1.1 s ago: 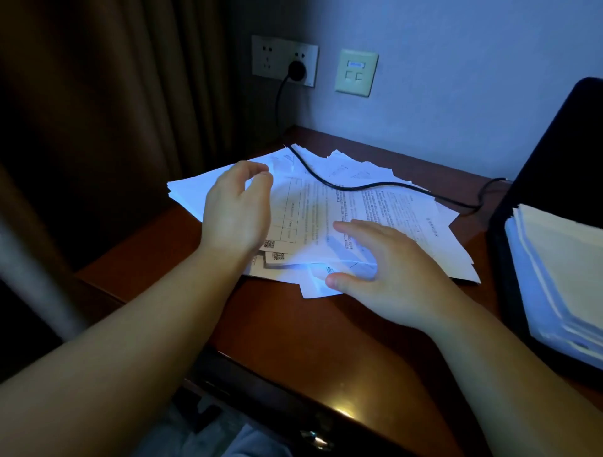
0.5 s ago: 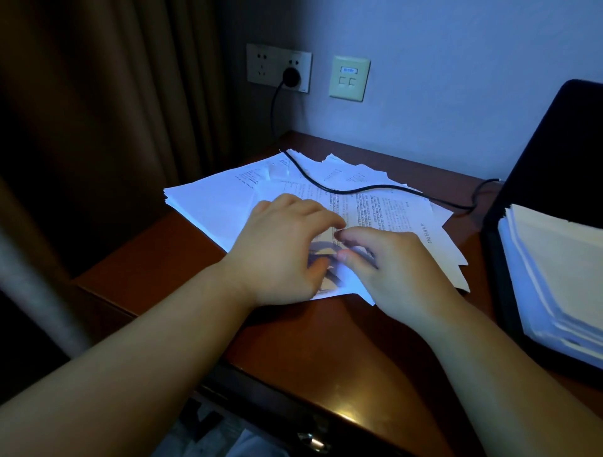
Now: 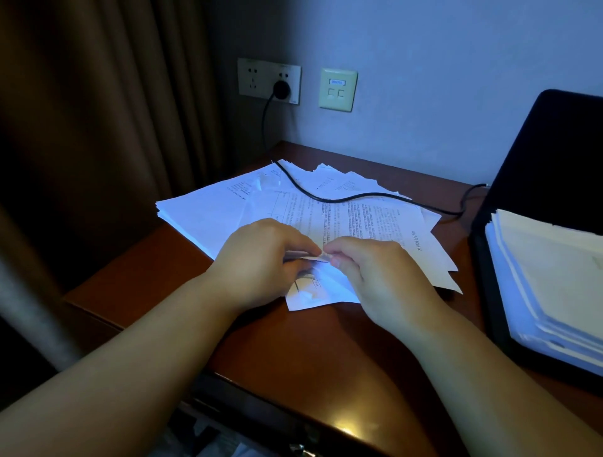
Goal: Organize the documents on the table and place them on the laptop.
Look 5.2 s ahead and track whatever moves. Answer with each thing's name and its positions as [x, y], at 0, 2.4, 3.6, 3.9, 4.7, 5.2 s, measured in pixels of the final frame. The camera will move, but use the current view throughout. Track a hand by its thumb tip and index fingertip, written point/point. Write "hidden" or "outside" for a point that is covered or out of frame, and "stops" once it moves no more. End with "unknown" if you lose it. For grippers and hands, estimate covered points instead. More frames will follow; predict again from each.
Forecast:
bunch of white printed documents: [358, 226] [345, 344] [407, 218] [410, 245] [421, 250] [431, 240]
left hand: [308, 256]/[321, 248] [308, 314]/[331, 287] [344, 192]/[351, 188] [344, 209]/[352, 207] [353, 223]/[350, 199] [342, 199]/[346, 191]
right hand: [332, 253]/[323, 249] [469, 380]/[456, 391] [495, 207]/[511, 179] [494, 227]/[501, 206] [512, 250]/[501, 223] [508, 230]/[509, 215]

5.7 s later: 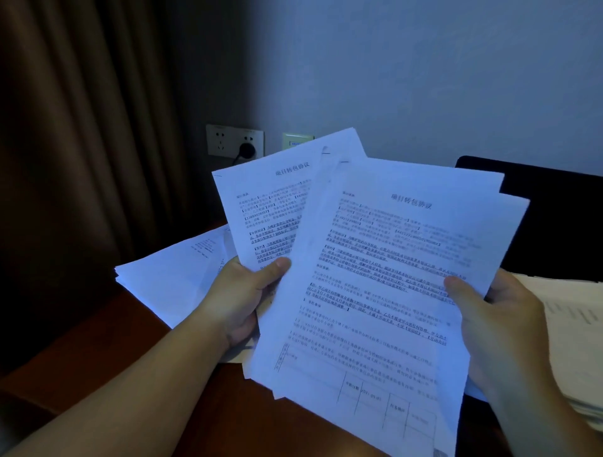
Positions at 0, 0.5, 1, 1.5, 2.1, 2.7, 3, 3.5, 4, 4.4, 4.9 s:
bunch of white printed documents: [377, 292] [374, 290] [365, 280] [396, 248] [390, 259] [449, 240] [541, 247] [554, 298] [544, 311] [548, 322] [551, 323]
left hand: [287, 264]/[291, 245] [285, 252]/[300, 250] [318, 275]/[328, 260] [332, 267]/[303, 201] [316, 341]/[311, 315] [342, 286]/[306, 252] [417, 296]/[397, 279] [475, 306]/[455, 288] [464, 298]/[462, 298] [454, 302]/[454, 295] [320, 284]/[318, 255]
right hand: [449, 278]/[449, 269] [450, 277]/[447, 269] [441, 269]/[444, 239] [528, 270]/[528, 222] [464, 332]/[449, 334] [521, 332]/[488, 333] [565, 344]/[556, 348] [593, 364]/[577, 357] [588, 360]/[593, 391] [551, 357]/[514, 376] [395, 301]/[412, 260]

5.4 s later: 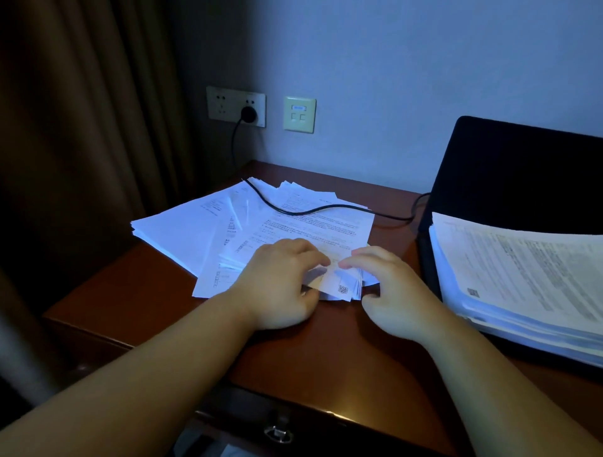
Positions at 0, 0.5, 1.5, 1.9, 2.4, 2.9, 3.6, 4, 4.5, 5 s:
bunch of white printed documents: [306, 236] [303, 237] [312, 236] [334, 236] [304, 206] [325, 247] [345, 238] [343, 244] [360, 244] [366, 252]
left hand: [314, 287]/[324, 263] [315, 281]/[316, 252] [316, 276]/[331, 273] [306, 266]/[309, 252] [303, 265]/[277, 218] [336, 270]/[334, 208] [290, 219]/[273, 195] [277, 206]/[264, 188] [275, 222]/[290, 209] [265, 237]/[278, 217]
right hand: [372, 295]/[337, 266] [348, 288]/[335, 270] [336, 282]/[329, 274] [355, 277]/[335, 273] [364, 246]/[342, 230] [347, 207]/[328, 189] [390, 223]/[433, 163] [401, 228]/[399, 216] [424, 223]/[417, 204] [446, 223]/[445, 210]

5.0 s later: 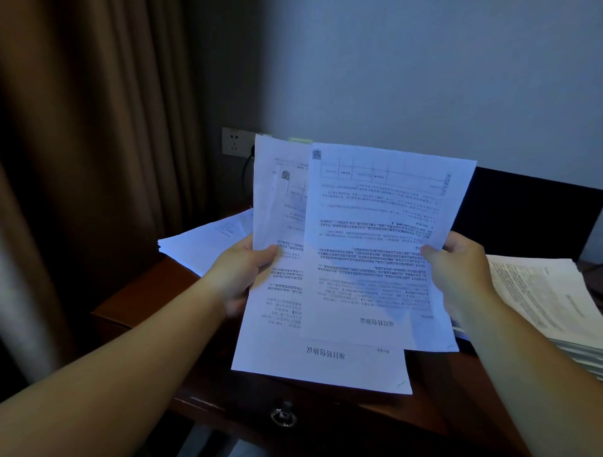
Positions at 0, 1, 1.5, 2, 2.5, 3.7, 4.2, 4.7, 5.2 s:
bunch of white printed documents: [353, 259] [342, 292] [336, 277] [350, 273] [355, 275] [330, 293] [336, 319] [337, 278] [341, 257]
left hand: [275, 253]/[285, 236] [309, 255]/[320, 246] [291, 259]/[292, 239] [289, 264]/[287, 246] [270, 243]/[284, 245] [305, 252]/[328, 258] [323, 306]/[333, 290] [305, 279]/[310, 256] [272, 272]/[280, 234]
right hand: [420, 244]/[417, 233] [315, 251]/[327, 232] [386, 264]/[391, 254] [413, 263]/[412, 253] [422, 263]/[418, 249] [319, 256]/[317, 247] [360, 239]/[347, 228] [385, 219]/[382, 232] [402, 243]/[399, 240]

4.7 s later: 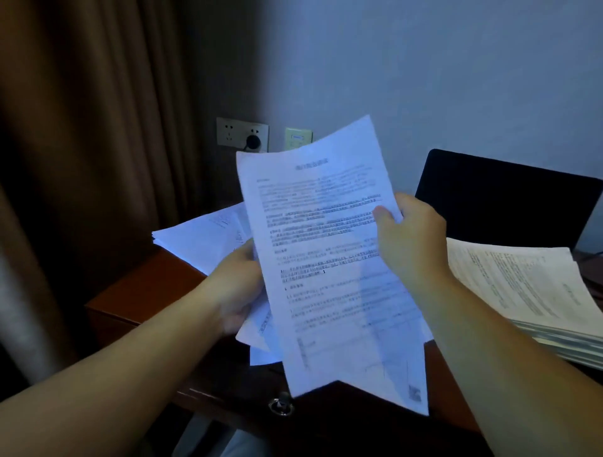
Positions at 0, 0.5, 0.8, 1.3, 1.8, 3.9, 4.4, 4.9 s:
bunch of white printed documents: [334, 269] [338, 248] [351, 241] [366, 280] [352, 284] [344, 298] [336, 281] [358, 247]
left hand: [302, 270]/[307, 247] [268, 263]/[276, 225] [260, 242]/[267, 224] [274, 273]/[298, 243] [276, 255]/[311, 238] [272, 286]/[296, 280] unknown
right hand: [383, 208]/[380, 222] [400, 233]/[397, 230] [431, 237]/[425, 233] [421, 238]/[412, 226] [417, 244]/[406, 234] [411, 230]/[401, 218] [402, 249]/[398, 238] [424, 256]/[423, 241]

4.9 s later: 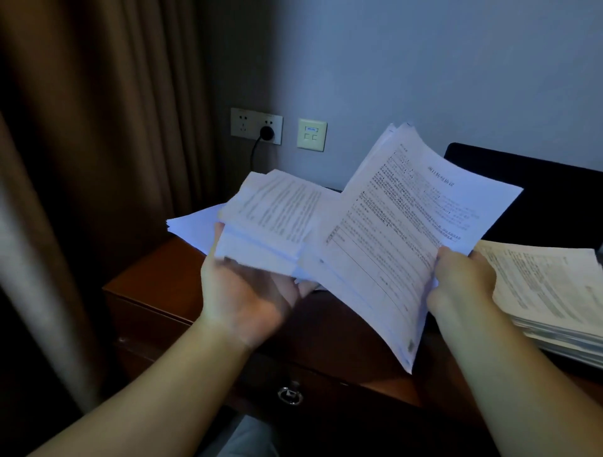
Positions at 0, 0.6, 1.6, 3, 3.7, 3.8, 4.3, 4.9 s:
bunch of white printed documents: [372, 240] [376, 265] [368, 239] [387, 207] [465, 217] [486, 218] [562, 231] [542, 270]
left hand: [237, 223]/[290, 212] [285, 225]/[293, 218] [315, 226]/[322, 206] [319, 228]/[320, 233] [360, 239]/[357, 223] [376, 232]/[365, 215] [453, 243]/[466, 236] [440, 264]/[439, 264]
right hand: [440, 252]/[439, 237] [427, 249]/[426, 238] [431, 221]/[431, 218] [423, 236]/[415, 234] [482, 249]/[474, 245] [495, 253]/[486, 250] [546, 266]/[530, 261] [538, 273]/[507, 288]

